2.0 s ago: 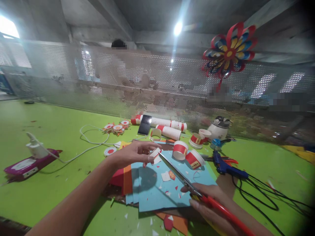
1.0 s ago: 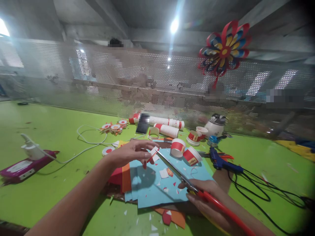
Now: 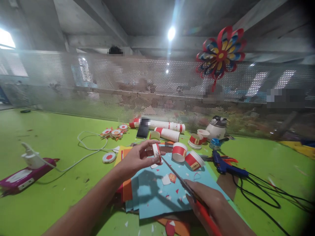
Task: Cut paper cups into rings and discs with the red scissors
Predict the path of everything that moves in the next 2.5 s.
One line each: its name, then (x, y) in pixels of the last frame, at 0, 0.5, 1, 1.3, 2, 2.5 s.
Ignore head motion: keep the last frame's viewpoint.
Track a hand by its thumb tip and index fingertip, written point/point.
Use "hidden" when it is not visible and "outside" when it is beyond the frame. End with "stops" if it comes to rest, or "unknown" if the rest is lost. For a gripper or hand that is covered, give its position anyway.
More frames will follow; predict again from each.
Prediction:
right hand: (187, 201)/(176, 183) (189, 200)/(176, 184) (189, 200)/(179, 185) (191, 199)/(181, 183) (193, 198)/(183, 182) (194, 195)/(183, 182)

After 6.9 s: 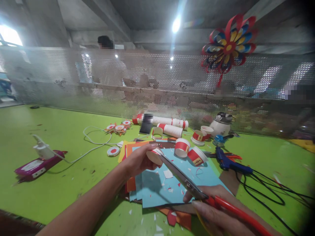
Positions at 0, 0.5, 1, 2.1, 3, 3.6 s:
red and white paper cup base: (155, 156) (154, 156) (155, 157) (159, 146) stops
left hand: (157, 146)/(160, 152) (157, 145)/(158, 153) (158, 146)/(159, 155) (157, 143)/(164, 140) stops

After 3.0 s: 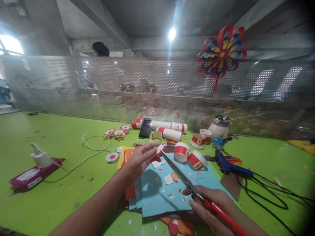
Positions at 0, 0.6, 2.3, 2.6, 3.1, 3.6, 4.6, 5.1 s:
red-handled scissors: (196, 193) (196, 194) hidden (195, 194) (193, 189) (195, 182) (196, 183) (192, 183)
left hand: (157, 150)/(162, 146) (158, 150)/(162, 146) (154, 150)/(161, 145) (156, 153)/(162, 143) (164, 161)/(164, 143) (165, 161)/(164, 143) (165, 162)/(164, 145) (161, 155)/(159, 141)

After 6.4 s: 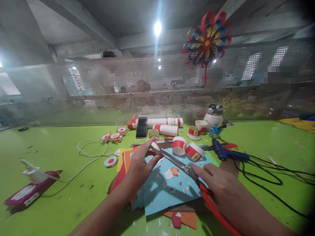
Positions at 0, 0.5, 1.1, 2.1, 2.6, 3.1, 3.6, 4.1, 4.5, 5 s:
red-handled scissors: (192, 174) (194, 175) (194, 174) (199, 182) (204, 173) (202, 183) (202, 184) (202, 185) (203, 187) (202, 192)
left hand: (160, 155)/(156, 138) (161, 155)/(156, 138) (161, 156)/(157, 138) (160, 156)/(158, 140) (158, 158)/(160, 141) (149, 151)/(157, 141) (152, 154)/(159, 143) (151, 155)/(159, 144) (151, 155)/(159, 146) (150, 150)/(157, 145)
right hand: (205, 183)/(189, 168) (206, 182)/(191, 168) (207, 181)/(191, 167) (195, 189)/(190, 193) (198, 183)/(198, 186) (204, 200)/(195, 195) (207, 200)/(192, 180) (206, 196)/(194, 189) (204, 196)/(197, 202) (202, 205)/(198, 211)

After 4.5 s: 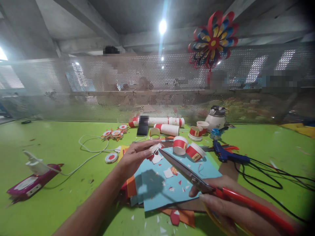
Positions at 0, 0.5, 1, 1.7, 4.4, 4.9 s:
red and white paper cup base: (155, 149) (154, 148) (150, 147) (151, 154) (151, 161) (151, 161)
left hand: (152, 153)/(161, 144) (151, 148)/(159, 143) (145, 142)/(158, 143) (149, 144)/(157, 152) (151, 150)/(158, 162) (151, 149)/(159, 162)
right hand: (204, 195)/(197, 201) (201, 204)/(197, 209) (203, 199)/(190, 187) (207, 199)/(207, 218) unknown

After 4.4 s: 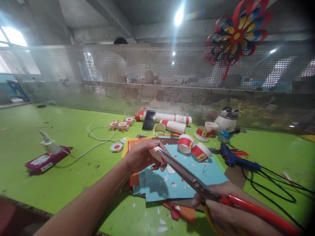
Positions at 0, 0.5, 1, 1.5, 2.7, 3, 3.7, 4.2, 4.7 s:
red-handled scissors: hidden hidden (208, 192) (206, 190) (205, 187) (204, 186) (201, 186) (200, 182) (200, 182)
red and white paper cup base: (157, 154) (157, 155) (159, 155) (157, 154) (158, 148) (160, 140) (163, 138) stops
left hand: (158, 143)/(164, 156) (158, 143)/(165, 157) (160, 143)/(165, 155) (159, 143)/(165, 154) (157, 139)/(170, 146) (156, 136)/(168, 134) (160, 137)/(169, 132) stops

